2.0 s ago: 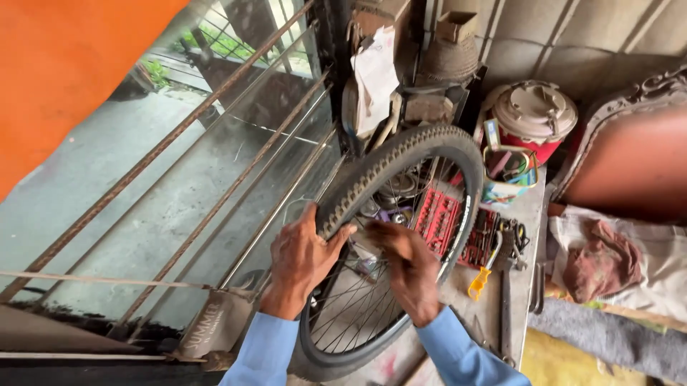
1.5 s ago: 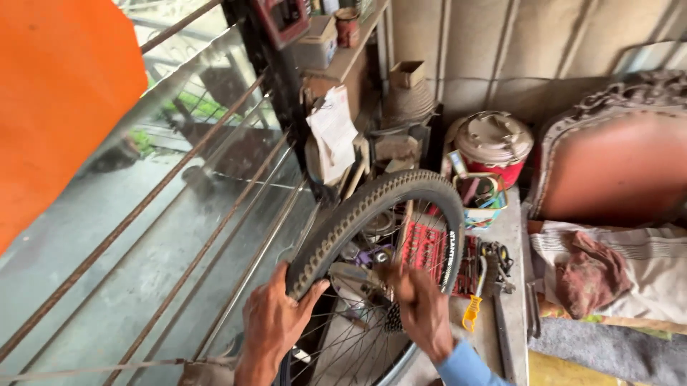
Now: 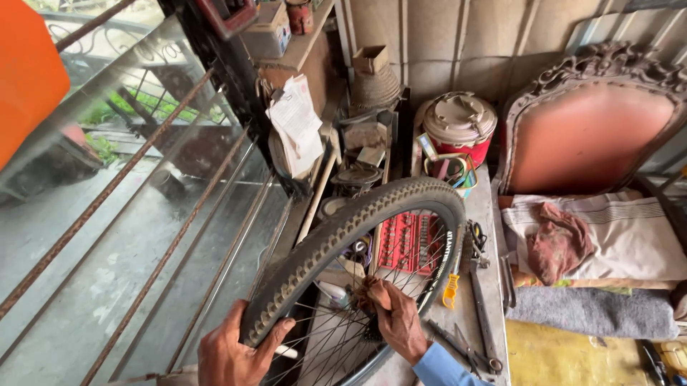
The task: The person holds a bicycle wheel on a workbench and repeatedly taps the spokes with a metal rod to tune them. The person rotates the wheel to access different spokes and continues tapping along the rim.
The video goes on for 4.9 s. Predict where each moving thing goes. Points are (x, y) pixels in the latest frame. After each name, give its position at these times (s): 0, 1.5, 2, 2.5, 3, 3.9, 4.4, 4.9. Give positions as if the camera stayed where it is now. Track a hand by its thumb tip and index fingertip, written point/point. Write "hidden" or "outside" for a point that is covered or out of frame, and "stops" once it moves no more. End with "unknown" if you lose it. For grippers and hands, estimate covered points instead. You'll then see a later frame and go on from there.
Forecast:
bicycle wheel with knobby tire: (352, 295) (394, 340) (433, 323) (411, 303) stops
small reddish-brown rag: (367, 294) (457, 333) (438, 347) outside stops
small flat brown sandpaper piece: hidden hidden hidden (423, 363) (423, 363) (427, 354) (442, 342) (446, 342)
left hand: (286, 318)/(261, 313) outside/(244, 368) (421, 373)/(377, 311) (401, 324)/(366, 270) (410, 321)/(374, 266) (401, 332)/(362, 279) (409, 328)/(372, 272) (400, 332)/(364, 274)
right hand: (379, 301)/(371, 286) (445, 331)/(443, 332) (440, 346)/(439, 341) outside (448, 385)/(448, 371) (426, 346)/(423, 343) (446, 341)/(440, 333) (450, 339)/(445, 336)

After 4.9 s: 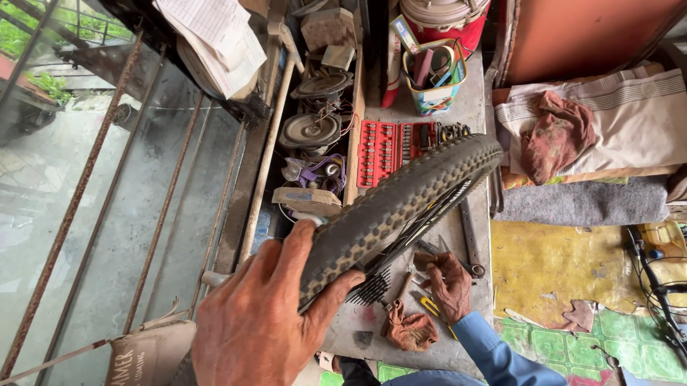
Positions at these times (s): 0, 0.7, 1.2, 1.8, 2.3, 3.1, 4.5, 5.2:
bicycle wheel with knobby tire: (365, 244) (361, 240) (355, 234) (355, 230) (354, 228) (355, 230) (339, 233) (328, 250)
small flat brown sandpaper piece: (424, 261) (424, 257) (432, 211) (423, 221) (412, 227) (411, 232) (413, 217) (384, 245)
left hand: (351, 281)/(306, 218) (300, 273)/(260, 219) (285, 259)/(247, 219) (287, 248)/(252, 206) (289, 241)/(252, 207) (292, 235)/(252, 202) (264, 251)/(233, 222) (249, 297)/(212, 256)
right hand: (428, 258)/(423, 255) (420, 252)/(421, 247) (422, 203)/(422, 194) (418, 216)/(415, 207) (413, 210)/(412, 199) (412, 231)/(402, 212) (410, 221)/(399, 205) (393, 246)/(379, 237)

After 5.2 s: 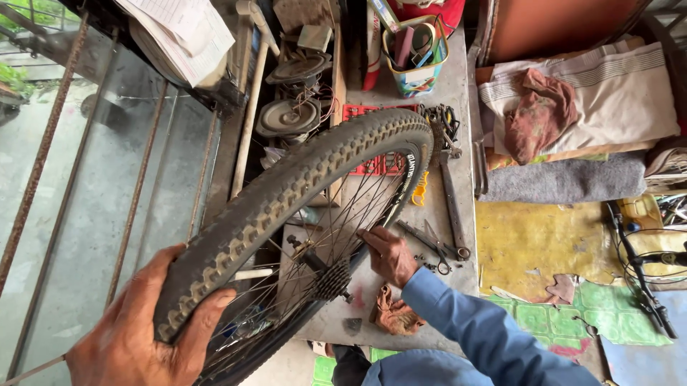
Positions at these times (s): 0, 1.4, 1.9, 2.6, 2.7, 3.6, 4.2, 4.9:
bicycle wheel with knobby tire: (301, 244) (289, 250) (285, 251) (279, 256) (277, 255) stops
small reddish-brown rag: (395, 313) (395, 313) (395, 313) (395, 313) (395, 313) (395, 313) (393, 306) (379, 205)
small flat brown sandpaper piece: (363, 234) (384, 216) (370, 224) (380, 212) (379, 210) (388, 229) (386, 243) (386, 243)
left hand: (219, 297)/(178, 256) (298, 214)/(244, 173) (291, 214)/(234, 174) (282, 217)/(227, 178) (285, 212)/(230, 174) (285, 211)/(231, 175) (287, 213)/(232, 178) (280, 218)/(222, 185)
right hand: (372, 234)/(358, 226) (380, 225)/(363, 204) (371, 238)/(355, 215) (383, 222)/(367, 199) (381, 218)/(365, 197) (383, 227)/(375, 215) (396, 310)/(375, 302) (381, 197)/(377, 188)

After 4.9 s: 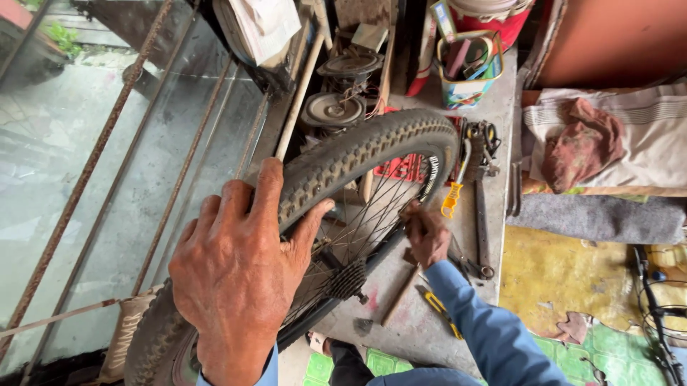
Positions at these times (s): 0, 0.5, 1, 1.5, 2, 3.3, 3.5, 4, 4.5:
bicycle wheel with knobby tire: (311, 244) (316, 243) (315, 243) (315, 245) (333, 234) (367, 248) (368, 246) (353, 229) (361, 243)
small reddish-brown rag: (411, 212) (381, 241) (376, 241) (378, 242) (412, 215) (401, 290) (402, 292) (424, 309) (424, 309)
small flat brown sandpaper piece: (411, 256) (411, 256) (411, 256) (411, 256) (411, 256) (411, 256) (411, 256) (411, 256) (422, 246)
left hand: (322, 209)/(271, 167) (319, 213)/(266, 168) (312, 211)/(262, 171) (315, 213)/(262, 167) (317, 253)/(264, 201) (322, 315)/(293, 254) (322, 315)/(291, 253) (321, 288)/(285, 225) (329, 273)/(284, 215)
right hand: (413, 204)/(410, 195) (380, 241)/(379, 230) (379, 232)/(379, 221) (373, 235)/(369, 226) (407, 210)/(406, 202) (395, 286)/(389, 286) (396, 287)/(390, 288) (405, 256)/(410, 247) (418, 250)/(415, 230)

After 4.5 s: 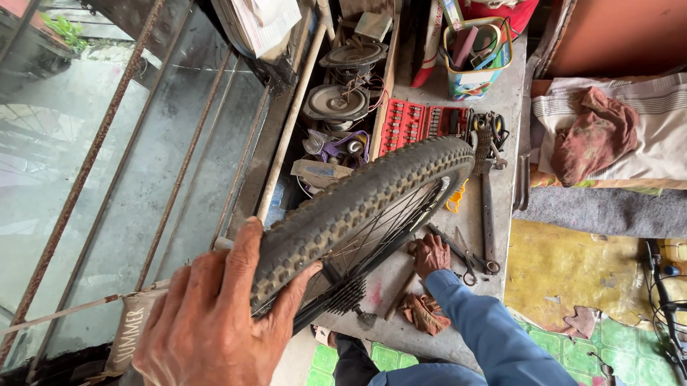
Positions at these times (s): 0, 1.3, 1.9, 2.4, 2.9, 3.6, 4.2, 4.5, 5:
bicycle wheel with knobby tire: (333, 252) (324, 249) (315, 249) (303, 252) (303, 254) (292, 271) stops
small flat brown sandpaper piece: (414, 248) (408, 219) (416, 208) (413, 209) (386, 232) (430, 221) (428, 207) (397, 234) (430, 218)
left hand: (300, 283)/(251, 224) (308, 261)/(252, 205) (305, 258)/(253, 204) (305, 258)/(256, 203) (307, 255)/(259, 200) (310, 249)/(257, 201) stops
right hand: (411, 251)/(409, 231) (405, 219)/(399, 210) (413, 216)/(403, 201) (410, 212)/(400, 201) (394, 228)/(384, 213) (431, 222)/(421, 213) (430, 197)/(430, 190) (396, 231)/(387, 223) (431, 219)/(425, 217)

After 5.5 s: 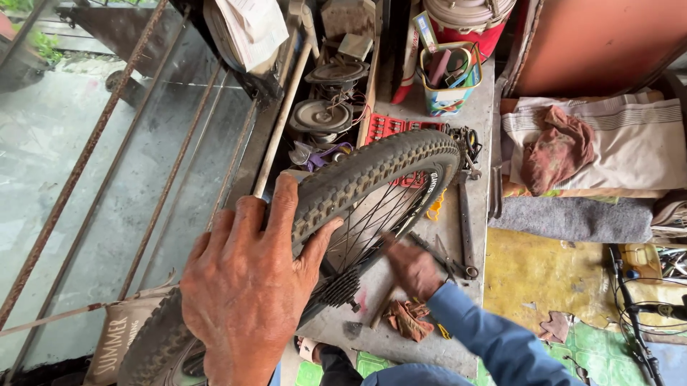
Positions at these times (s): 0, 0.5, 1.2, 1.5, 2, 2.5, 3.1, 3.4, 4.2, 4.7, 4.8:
bicycle wheel with knobby tire: (313, 252) (319, 251) (322, 250) (316, 251) (308, 256) (305, 263) (291, 283) (310, 266) (391, 248) (330, 257) (331, 257)
small reddish-brown rag: (409, 320) (409, 320) (424, 254) (416, 206) (409, 210) (400, 287) (373, 329) stops
small flat brown sandpaper piece: (389, 240) (406, 254) hidden hidden hidden hidden (433, 111) (436, 108) (543, 67) hidden hidden
left hand: (333, 225)/(286, 181) (331, 228)/(285, 182) (331, 226)/(283, 180) (330, 224)/(285, 179) (335, 222)/(287, 178) (336, 217)/(290, 174) (376, 207)/(333, 160) (360, 315)/(293, 263) (292, 343)/(271, 334) (232, 352)/(182, 350) (239, 342)/(187, 337)
right hand: (401, 256)/(387, 234) (404, 253)/(398, 251) (417, 252)/(416, 250) (414, 208)/(408, 202) (403, 216)/(395, 213) (399, 287)/(394, 286) (454, 129)/(443, 121) (453, 104)/(444, 102) (555, 67)/(542, 77) (486, 125)/(470, 119) (478, 141)/(460, 135)

